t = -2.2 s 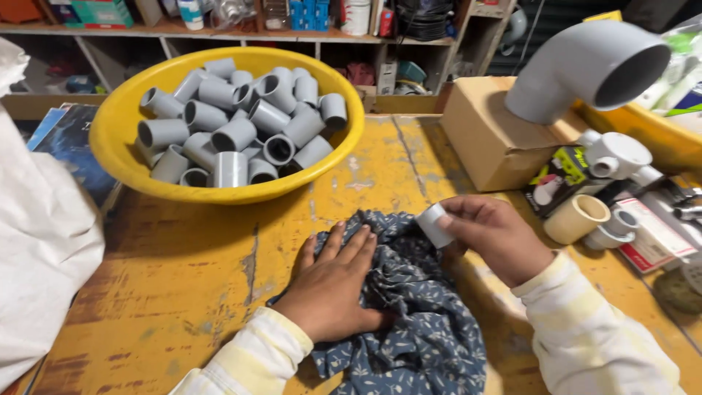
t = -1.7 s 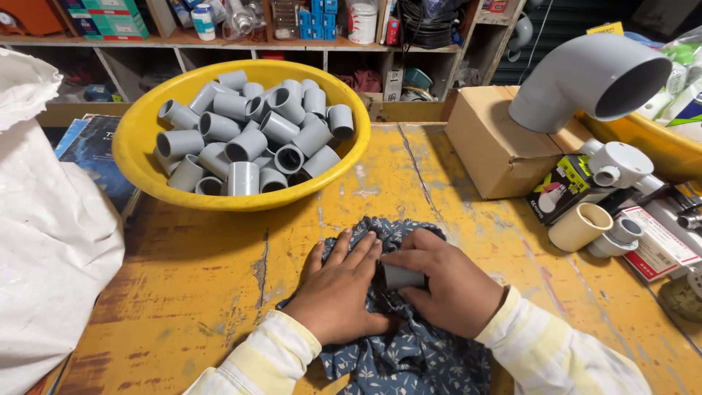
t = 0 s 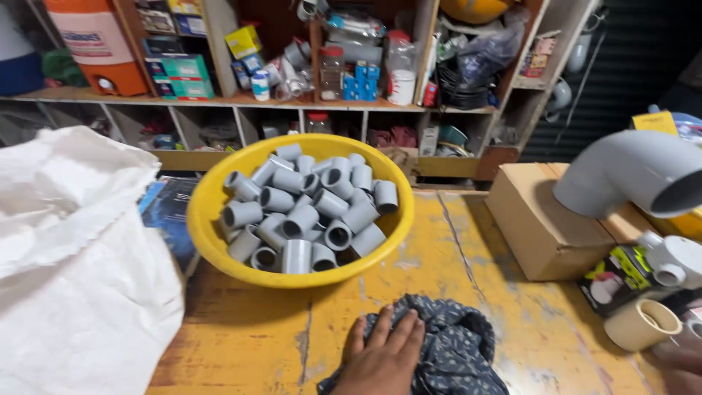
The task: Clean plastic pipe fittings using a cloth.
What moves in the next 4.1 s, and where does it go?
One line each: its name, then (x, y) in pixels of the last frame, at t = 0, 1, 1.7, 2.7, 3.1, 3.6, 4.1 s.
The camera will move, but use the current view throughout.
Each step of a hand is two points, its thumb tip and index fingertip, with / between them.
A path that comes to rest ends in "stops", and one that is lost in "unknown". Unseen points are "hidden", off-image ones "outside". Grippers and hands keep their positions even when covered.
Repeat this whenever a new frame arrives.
dark blue floral cloth: (439, 351) (423, 365) (424, 363) (418, 363) (420, 362) (413, 356) (429, 379)
left hand: (416, 366)/(416, 321) outside/(398, 314) outside/(401, 316) outside/(402, 311) outside/(401, 309) (382, 318)/(389, 296) (390, 326)/(387, 313)
right hand: (612, 364)/(608, 353) (489, 328)/(461, 301) (487, 321)/(449, 301) (484, 321)/(448, 303) (484, 320)/(448, 301) (484, 316)/(447, 298) (492, 328)/(463, 294)

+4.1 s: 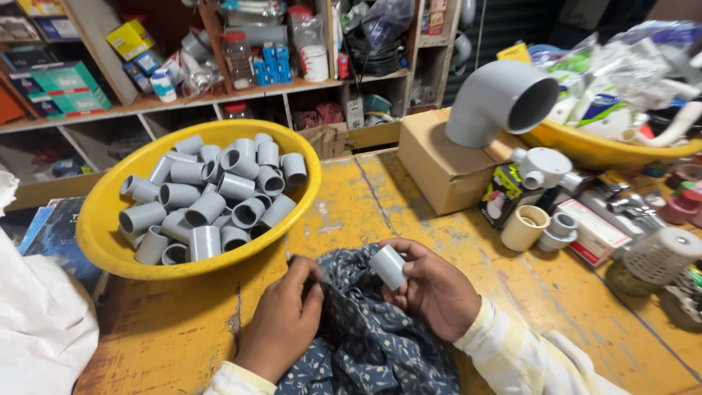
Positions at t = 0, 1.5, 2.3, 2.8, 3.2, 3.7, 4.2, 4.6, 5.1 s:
short grey PVC pipe coupling: (388, 267) (400, 315) (358, 305) (355, 291) (370, 281) (362, 285) (364, 284) (350, 296) (350, 300)
dark blue floral cloth: (360, 329) (362, 342) (355, 357) (352, 348) (361, 344) (354, 343) (356, 351) (356, 351) (357, 370)
left hand: (319, 289)/(315, 278) (362, 360)/(329, 281) (366, 367)/(327, 282) (364, 368)/(329, 283) (363, 363)/(329, 281) (362, 367)/(327, 283) (373, 366)/(327, 286) (365, 362)/(327, 283) (351, 366)/(321, 295)
right hand: (408, 272)/(384, 248) (395, 336)/(387, 301) (354, 307)/(355, 281) (351, 306)/(349, 273) (358, 314)/(357, 282) (353, 309)/(354, 282) (358, 308)/(359, 274) (348, 310)/(351, 282) (350, 320)/(348, 284)

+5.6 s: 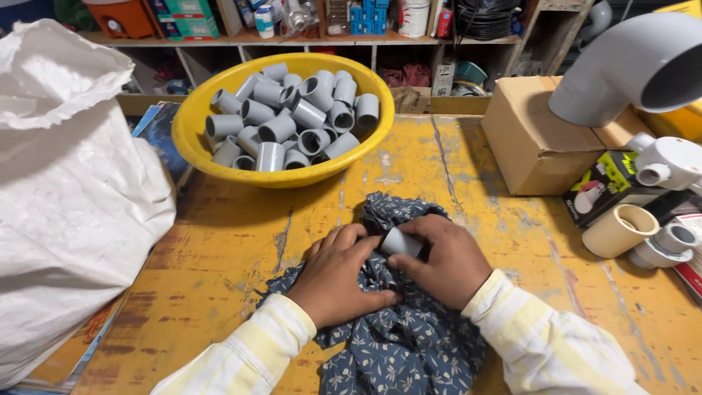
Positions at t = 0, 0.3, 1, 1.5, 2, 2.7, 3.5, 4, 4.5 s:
short grey PVC pipe coupling: (403, 244) (406, 252) (432, 227) (407, 237) stops
dark blue floral cloth: (395, 307) (403, 298) (408, 275) (391, 265) (393, 266) (395, 273) stops
left hand: (392, 302)/(377, 238) (409, 301)/(379, 244) (416, 297)/(388, 219) stops
right hand: (394, 267)/(400, 234) (408, 270)/(399, 237) (421, 257)/(414, 224) (406, 252)/(398, 221) (401, 249)/(398, 221) (401, 248)/(401, 220) stops

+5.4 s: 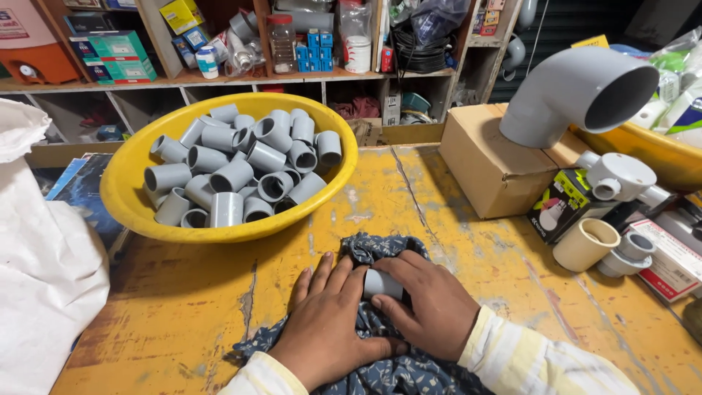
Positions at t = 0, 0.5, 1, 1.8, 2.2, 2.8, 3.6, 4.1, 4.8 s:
short grey PVC pipe coupling: (384, 285) (380, 287) (380, 284) (386, 276) (384, 295) (382, 312) (392, 284) (391, 288) (387, 308)
dark blue floral cloth: (376, 327) (370, 332) (373, 330) (372, 328) (368, 329) (369, 336) (380, 333) (377, 338) (380, 351)
left hand: (401, 353)/(360, 265) (398, 353)/(359, 266) (399, 352)/(358, 266) (400, 352)/(355, 264) (396, 353)/(355, 263) (397, 356)/(355, 264) (395, 356)/(354, 263) (395, 365)/(356, 269) (395, 367)/(360, 266)
right hand: (378, 302)/(374, 268) (376, 303)/(373, 269) (376, 303)/(372, 269) (380, 297)/(378, 263) (381, 314)/(381, 279) (384, 314)/(386, 283) (389, 303)/(389, 266) (397, 315)/(377, 266) (383, 310)/(378, 280)

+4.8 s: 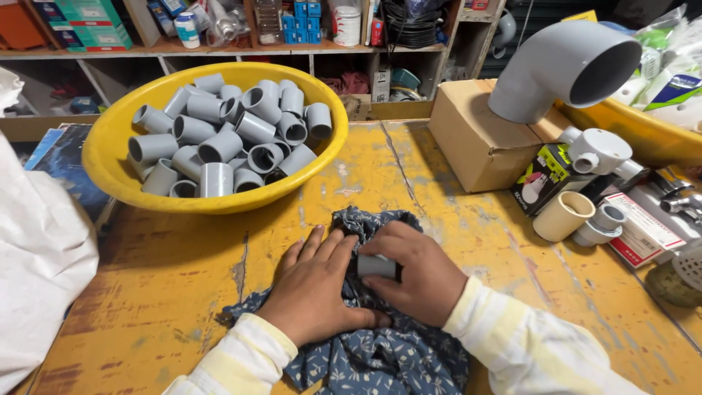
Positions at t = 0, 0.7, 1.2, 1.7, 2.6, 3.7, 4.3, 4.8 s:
short grey PVC pipe coupling: (377, 267) (386, 245) (389, 231) (381, 239) (371, 245) (377, 226) (382, 260) (376, 250)
dark blue floral cloth: (370, 307) (384, 305) (375, 296) (363, 298) (366, 298) (371, 286) (364, 288) (352, 291)
left hand: (383, 321)/(352, 230) (388, 303)/(357, 202) (384, 311)/(344, 213) (331, 238)/(331, 231) (352, 247)/(358, 235) (340, 246)/(363, 236) (342, 262)/(345, 243) (357, 255)/(361, 227)
right hand: (373, 268)/(369, 240) (380, 269)/(382, 235) (379, 265)/(382, 238) (378, 254)/(378, 234) (373, 253)/(366, 229) (392, 222)/(373, 219) (380, 240)/(381, 250) (371, 259)/(372, 246)

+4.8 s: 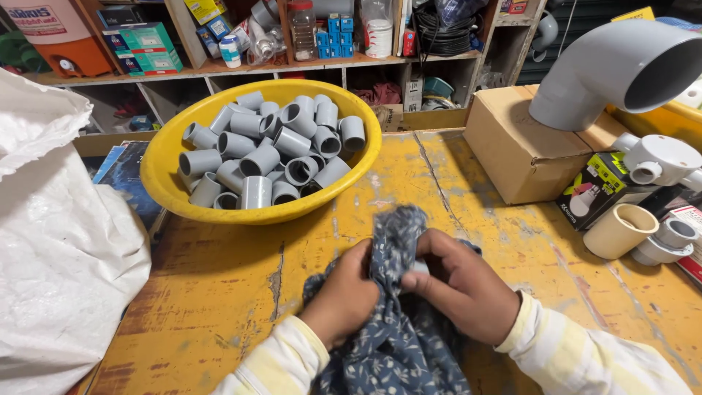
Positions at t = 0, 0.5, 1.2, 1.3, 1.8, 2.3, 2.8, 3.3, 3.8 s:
short grey PVC pipe coupling: (417, 272) (411, 272) (441, 252) (429, 258) (407, 269) (419, 261) (422, 269) (425, 277) (465, 299)
dark blue floral cloth: (393, 313) (414, 317) (407, 306) (406, 307) (415, 309) (415, 309) (417, 303) (406, 306) (419, 319)
left hand: (398, 276)/(401, 247) (401, 275)/(410, 256) (363, 252)/(378, 246) (365, 254)/(398, 253) (367, 259)/(403, 263) (377, 251)/(419, 255) (397, 267)/(414, 275) (361, 244)/(394, 246) (398, 288)/(406, 276)
right hand: (412, 281)/(413, 267) (418, 284)/(405, 252) (437, 278)/(440, 245) (426, 288)/(430, 248) (398, 303)/(403, 268) (418, 282)/(421, 243) (426, 272)/(413, 244) (422, 304)/(425, 276) (463, 328)/(447, 294)

